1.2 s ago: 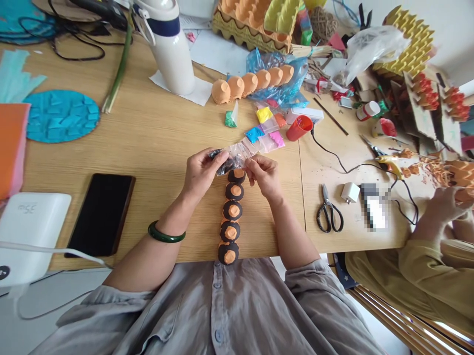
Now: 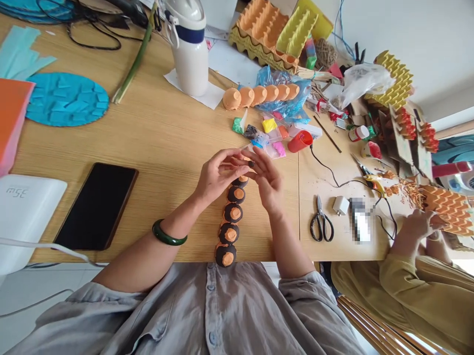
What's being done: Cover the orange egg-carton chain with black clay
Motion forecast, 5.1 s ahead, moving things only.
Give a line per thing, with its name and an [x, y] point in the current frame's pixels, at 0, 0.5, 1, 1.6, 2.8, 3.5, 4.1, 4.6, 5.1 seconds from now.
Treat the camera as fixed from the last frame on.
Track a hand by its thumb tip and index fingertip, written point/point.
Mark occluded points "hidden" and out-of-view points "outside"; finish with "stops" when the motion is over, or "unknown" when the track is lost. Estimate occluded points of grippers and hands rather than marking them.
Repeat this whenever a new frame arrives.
small piece of black clay: hidden [240, 160] [249, 168] [250, 169] [251, 168] [253, 167] hidden hidden hidden
left hand: [249, 167]/[244, 156] [242, 154]/[242, 165] [245, 162]/[247, 164] [250, 171]/[256, 162] [249, 169]/[251, 167] [229, 164]/[231, 150] [225, 161]/[228, 155] [228, 164]/[231, 160] [231, 165]/[233, 162]
right hand: [251, 172]/[252, 148] [251, 171]/[251, 153] [253, 169]/[248, 173] [254, 165]/[248, 179] [252, 165]/[245, 179] [255, 165]/[250, 161] [263, 160]/[257, 159] [264, 154]/[255, 159] [263, 154]/[257, 165]

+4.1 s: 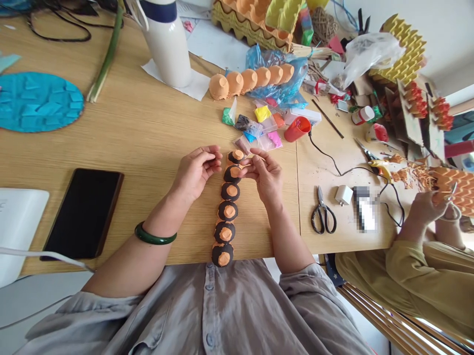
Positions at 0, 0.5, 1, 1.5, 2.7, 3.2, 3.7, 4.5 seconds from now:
orange egg-carton chain with black clay: [229, 204] [229, 204] [229, 203] [229, 202] [227, 201] [246, 204] [250, 170] [259, 141]
small piece of black clay: hidden hidden hidden hidden hidden hidden [286, 132] [284, 160]
left hand: [214, 157]/[217, 150] [219, 160]/[221, 155] [221, 161]/[224, 157] [216, 157]/[218, 154] [219, 163]/[225, 159] [232, 155]/[228, 158] [209, 143]/[202, 151] [187, 130]/[189, 142]
right hand: [253, 153]/[248, 153] [256, 147]/[247, 152] [254, 147]/[250, 159] [257, 149]/[251, 156] [248, 147]/[247, 149] [254, 150]/[249, 149] [286, 132]/[280, 137] [286, 161]/[284, 152]

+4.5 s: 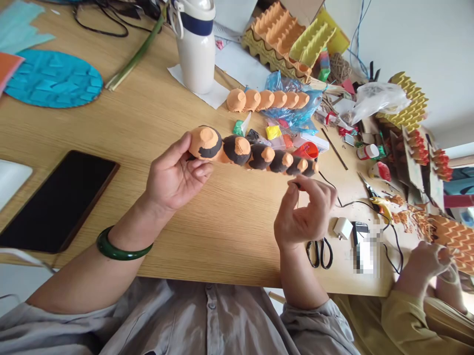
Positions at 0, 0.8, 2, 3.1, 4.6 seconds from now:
orange egg-carton chain with black clay: [267, 158] [272, 162] [223, 145] [223, 141] [213, 136]
small piece of black clay: [291, 182] [257, 187] [264, 186] [246, 189] hidden
clear bag of green clay: [239, 127] [239, 127] [230, 121] [268, 136] [268, 136]
left hand: [197, 133]/[196, 145] [249, 187]/[238, 187] [256, 204]/[247, 213] [248, 192]/[239, 204] [247, 176]/[236, 197]
right hand: [292, 184]/[294, 175] [257, 193]/[257, 187] [266, 190]/[265, 186] [249, 191]/[246, 189] [257, 161]/[249, 153]

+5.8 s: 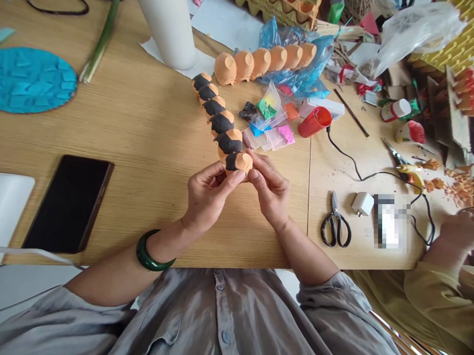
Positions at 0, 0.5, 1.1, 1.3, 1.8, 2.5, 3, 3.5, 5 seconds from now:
left hand: [245, 171]/[244, 170] [248, 172]/[238, 174] [254, 178]/[236, 172] [257, 181]/[241, 172] [247, 169]/[239, 179] [235, 157]/[227, 183] [241, 162]/[228, 182] [230, 149]/[226, 176] [237, 164]/[225, 181]
right hand: [249, 172]/[242, 153] [249, 174]/[241, 156] [247, 168]/[238, 154] [250, 163]/[243, 154] [247, 165]/[246, 147] [252, 163]/[248, 149] [248, 167]/[243, 160] [249, 165]/[243, 158] [252, 163]/[246, 156]

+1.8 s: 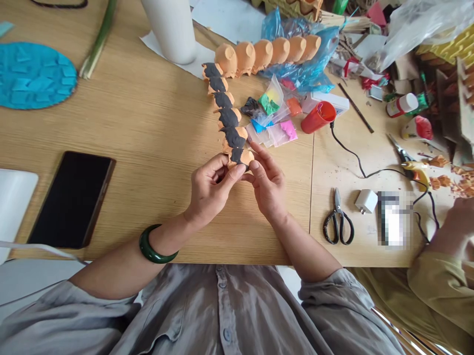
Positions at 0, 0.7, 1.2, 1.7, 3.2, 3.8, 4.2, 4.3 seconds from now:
left hand: [249, 165]/[241, 176] [237, 152]/[229, 180] [243, 158]/[230, 178] [232, 145]/[228, 172] [239, 160]/[227, 178] [232, 145]/[229, 168] [240, 159]/[228, 175] [241, 160]/[226, 178]
right hand: [249, 161]/[248, 142] [254, 159]/[250, 145] [250, 163]/[245, 156] stops

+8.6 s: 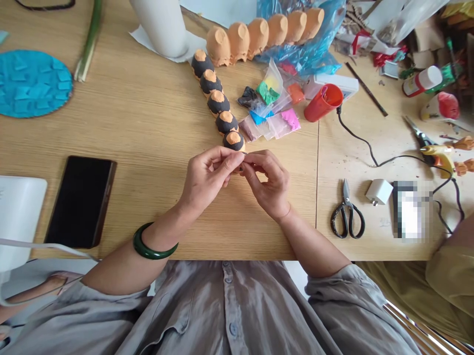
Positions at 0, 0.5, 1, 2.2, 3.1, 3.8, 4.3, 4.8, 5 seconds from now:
orange egg-carton chain with black clay: [223, 112] [223, 112] [223, 112] [224, 110] [203, 118] [239, 117] [294, 119] [289, 125] [287, 125]
small piece of black clay: [243, 158] [244, 158] [246, 155] [251, 151] [254, 152] hidden hidden hidden hidden
red plastic cup: [323, 103] [323, 103] [323, 103] [323, 103] [323, 103] [323, 103] [323, 103] [334, 128] [332, 135]
left hand: [245, 151]/[241, 163] [247, 155]/[239, 167] [223, 147]/[225, 139] [244, 151]/[236, 160] [247, 152]/[241, 161] [253, 180]/[249, 180] [246, 137]/[252, 170] [255, 167]/[251, 167] [257, 170]/[249, 173]
right hand: [242, 165]/[238, 164] [241, 164]/[238, 166] [248, 152]/[240, 157] [252, 151]/[250, 154] [256, 159]/[250, 157] [259, 141]/[244, 151] [282, 131]/[269, 136] [278, 136]/[269, 137] [272, 136]/[267, 141]

